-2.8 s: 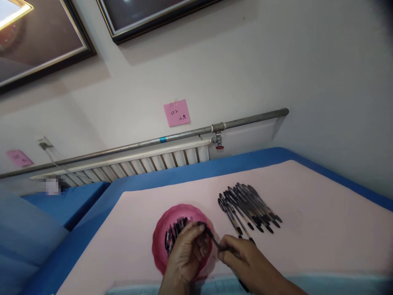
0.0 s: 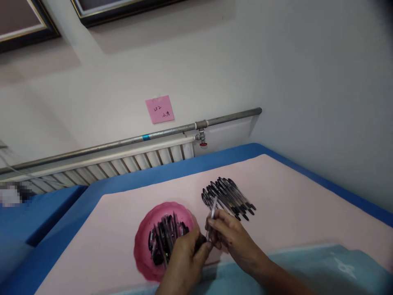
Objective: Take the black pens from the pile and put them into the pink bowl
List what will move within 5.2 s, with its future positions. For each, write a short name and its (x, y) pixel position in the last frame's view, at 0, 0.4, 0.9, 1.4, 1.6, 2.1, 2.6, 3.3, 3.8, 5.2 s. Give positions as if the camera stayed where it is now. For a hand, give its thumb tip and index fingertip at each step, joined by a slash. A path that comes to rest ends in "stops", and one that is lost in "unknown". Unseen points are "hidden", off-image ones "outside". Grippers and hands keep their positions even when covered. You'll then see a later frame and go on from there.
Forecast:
black pen with clear barrel: (212, 219) (211, 219) (205, 207) hidden hidden hidden hidden hidden hidden hidden
black pen with clear barrel: hidden hidden hidden hidden (217, 206) (204, 231) (206, 249) (204, 252) (200, 255) (199, 233)
left hand: (213, 241)/(210, 250) (212, 240)/(206, 250) (182, 223)/(182, 240) (170, 227)/(170, 237) (169, 229)/(170, 237) (182, 219)/(181, 228) unknown
right hand: (208, 218)/(211, 224) (210, 216)/(210, 220) (202, 207)/(202, 210) (200, 214)/(199, 219) (222, 211)/(218, 214) (207, 228)/(199, 224) (203, 241)/(203, 243) (196, 246)/(197, 246) (197, 246)/(203, 254) (203, 241)/(206, 240)

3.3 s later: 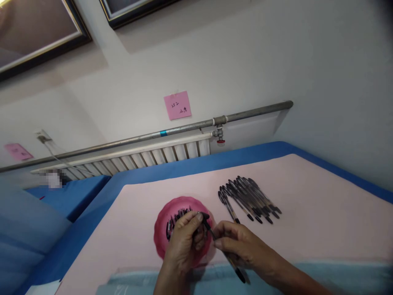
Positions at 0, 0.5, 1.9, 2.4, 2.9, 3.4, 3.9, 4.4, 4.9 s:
black pen with clear barrel: (223, 249) (220, 251) (216, 230) (216, 238) (216, 229) (218, 243) (224, 245) (225, 252) (229, 234)
left hand: (202, 214)/(199, 222) (198, 213)/(194, 224) (192, 214)/(184, 225) (196, 211)/(193, 216) (181, 208)/(178, 214) (202, 218)/(198, 223) (207, 218)/(202, 221) (181, 207)/(178, 211) (187, 208)/(187, 211)
right hand: (216, 242)/(216, 242) (216, 242)/(222, 250) (221, 238)/(224, 238) (218, 245)/(220, 243) (224, 238)/(224, 239) (219, 245)/(220, 245) (221, 243)/(226, 244) (224, 253)/(222, 253) (226, 231)/(229, 235)

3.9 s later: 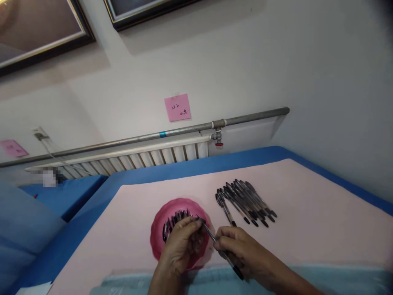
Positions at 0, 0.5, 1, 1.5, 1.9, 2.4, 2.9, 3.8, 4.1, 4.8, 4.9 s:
black pen with clear barrel: (220, 247) (220, 255) (225, 236) (222, 233) (227, 215) (226, 215) (225, 217) hidden hidden hidden hidden
black pen with clear barrel: hidden hidden hidden hidden hidden hidden hidden (231, 210) (221, 212) (211, 243) (212, 242)
left hand: (204, 220)/(199, 223) (178, 208)/(176, 212) (184, 210)/(184, 213) (184, 207)/(189, 211) (223, 237)/(215, 240) (224, 236)/(219, 246) (226, 236)/(219, 248) (177, 222)/(174, 224) (191, 213)/(191, 218) unknown
right hand: (217, 245)/(222, 246) (220, 255)/(218, 255) (222, 234)/(225, 238) (219, 229)/(221, 233) (223, 211)/(229, 218) (223, 214)/(226, 221) (222, 216)/(224, 220) (235, 222)/(231, 220) (229, 220)/(222, 217) (223, 256)/(220, 249) (222, 252)/(220, 248)

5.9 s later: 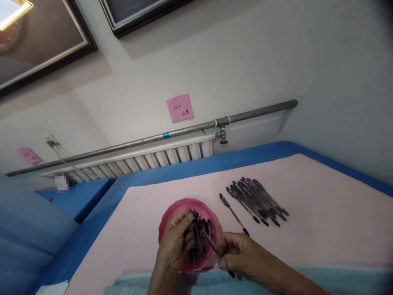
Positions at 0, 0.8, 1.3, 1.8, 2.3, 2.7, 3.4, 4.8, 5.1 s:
black pen with clear barrel: (214, 248) (214, 252) (215, 250) (215, 252) (213, 257) (223, 251) (221, 256) (228, 247) (219, 261)
left hand: (195, 213)/(190, 221) (197, 215)/(193, 222) (198, 214)/(194, 222) (199, 220)/(196, 224) (184, 214)/(179, 225) (176, 221)/(176, 223) (205, 222)/(202, 233) (173, 210)/(169, 225) (194, 217)/(194, 229)
right hand: (225, 266)/(221, 256) (223, 261)/(221, 256) (223, 260)/(221, 260) (223, 264)/(222, 264) (224, 272)/(221, 265) (221, 252)/(221, 251) (218, 260)/(220, 255) (225, 249)/(225, 248) (221, 268)/(219, 256)

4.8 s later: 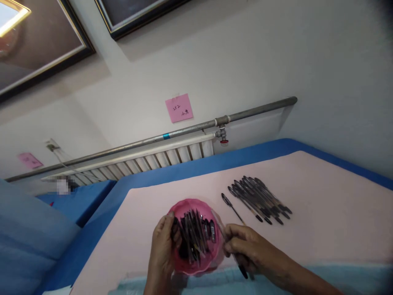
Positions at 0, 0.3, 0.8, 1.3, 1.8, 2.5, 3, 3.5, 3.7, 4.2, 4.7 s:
black pen with clear barrel: (231, 247) (223, 262) (226, 252) (224, 238) (227, 226) (228, 226) (229, 226) (231, 229) (234, 225) (236, 220) (234, 219)
left hand: (174, 212)/(171, 226) (196, 218)/(196, 230) (186, 221)/(183, 235) (182, 221)/(179, 234) (223, 245)/(218, 251) (226, 247)/(227, 259) (220, 243)/(221, 264) (219, 237)/(226, 253) (222, 237)/(227, 251) (186, 230)/(190, 234) (199, 230)/(206, 229)
right hand: (228, 249)/(228, 248) (225, 269)/(222, 257) (226, 252)/(226, 244) (220, 240)/(225, 239) (221, 226)/(228, 233) (223, 223)/(227, 232) (224, 226)/(226, 230) (232, 225)/(227, 225) (232, 224)/(229, 225) (230, 218)/(229, 217) (232, 213)/(229, 218)

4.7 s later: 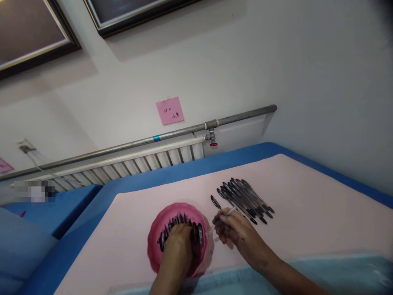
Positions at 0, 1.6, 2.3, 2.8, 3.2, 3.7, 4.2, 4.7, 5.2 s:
black pen with clear barrel: (222, 211) (206, 244) (217, 250) (209, 260) (208, 261) (210, 259) (208, 263) (212, 261) (214, 261)
right hand: (220, 215)/(217, 221) (216, 249)/(208, 244) (218, 250)/(217, 251) (216, 264)/(212, 267) (217, 269)/(215, 264) (214, 268)/(213, 268) (215, 271)/(213, 270) (213, 277)/(212, 264) (218, 270)/(217, 265)

